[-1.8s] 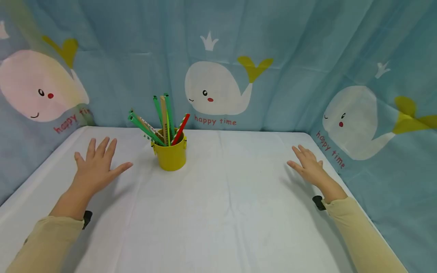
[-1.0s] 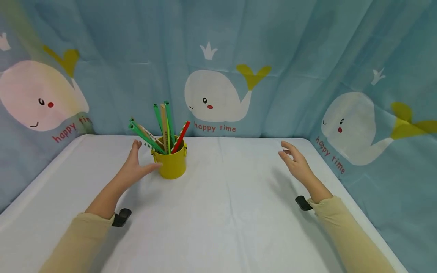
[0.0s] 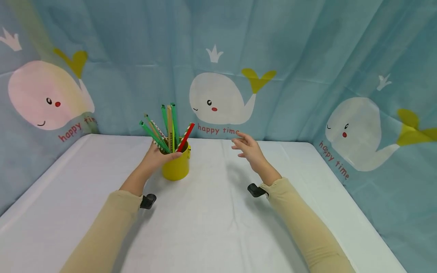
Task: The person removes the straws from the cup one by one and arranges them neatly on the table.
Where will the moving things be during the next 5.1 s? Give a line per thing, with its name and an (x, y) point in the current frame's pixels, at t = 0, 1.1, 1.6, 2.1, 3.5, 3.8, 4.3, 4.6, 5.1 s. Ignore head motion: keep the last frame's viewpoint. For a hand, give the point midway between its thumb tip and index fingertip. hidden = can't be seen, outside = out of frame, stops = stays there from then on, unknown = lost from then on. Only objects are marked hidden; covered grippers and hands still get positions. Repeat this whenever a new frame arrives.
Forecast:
red straw: (185, 139) (185, 139) (183, 138) (188, 137) (228, 142) (226, 141) (219, 151) (219, 155) (219, 159)
right hand: (232, 136) (187, 133) (176, 135) (181, 136) (223, 127) (220, 131) (212, 143) (213, 148) (214, 154)

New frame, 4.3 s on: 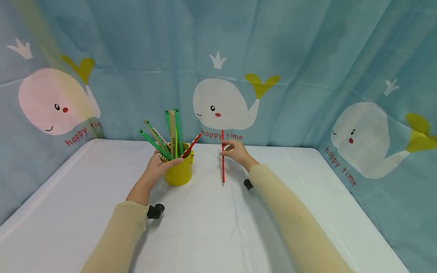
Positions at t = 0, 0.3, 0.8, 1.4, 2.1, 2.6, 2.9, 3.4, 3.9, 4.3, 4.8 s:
right hand: (216, 147) (216, 153) (217, 159) (216, 168) (216, 166) (216, 165) (218, 164) (220, 163) (212, 157) (199, 147) (186, 140)

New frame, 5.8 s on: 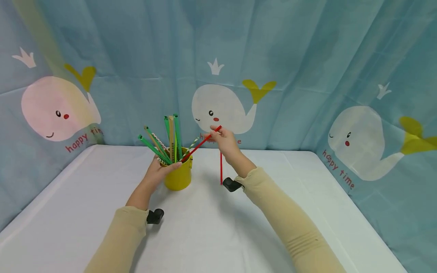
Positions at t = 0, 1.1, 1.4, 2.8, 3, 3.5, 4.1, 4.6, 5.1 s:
red straw: (201, 144) (239, 153) (240, 155) (229, 167) stops
right hand: (204, 130) (236, 138) (232, 142) (224, 160) (225, 163) (224, 172) stops

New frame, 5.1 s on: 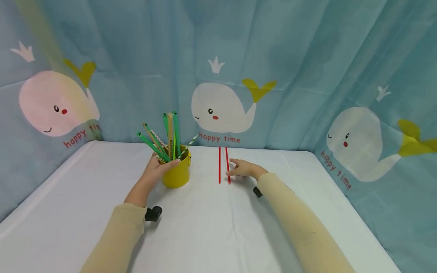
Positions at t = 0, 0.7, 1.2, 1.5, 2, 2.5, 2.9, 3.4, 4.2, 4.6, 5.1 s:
light green and white striped straw: (188, 146) (188, 146) (188, 146) (189, 146) (190, 147) (198, 143) (212, 137) (228, 139) (242, 148) (242, 159) (239, 165)
right hand: (223, 167) (206, 152) (188, 144) (185, 144) (181, 147) (197, 136) (216, 128) (231, 126) (237, 140) (236, 151) (233, 159)

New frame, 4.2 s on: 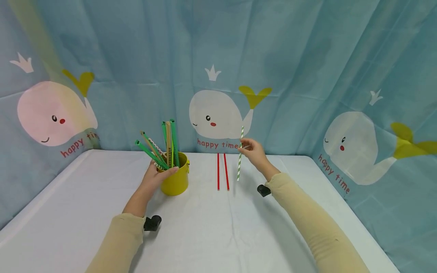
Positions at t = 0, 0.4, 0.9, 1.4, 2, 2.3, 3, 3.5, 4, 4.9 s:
light green and white striped straw: (240, 153) (240, 164) (238, 170) (233, 174) stops
right hand: (235, 145) (234, 156) (231, 164) (232, 171) (225, 177) (227, 177) (229, 176) (229, 175) (228, 167) (151, 167)

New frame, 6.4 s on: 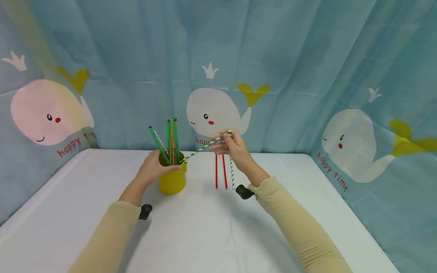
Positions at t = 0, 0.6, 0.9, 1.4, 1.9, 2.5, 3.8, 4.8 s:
dark green and white striped straw: (206, 147) (234, 148) (241, 153) (248, 159) (246, 164) (242, 173) stops
right hand: (216, 135) (232, 137) (237, 140) (244, 148) (239, 156) (234, 166) (233, 174) (236, 174)

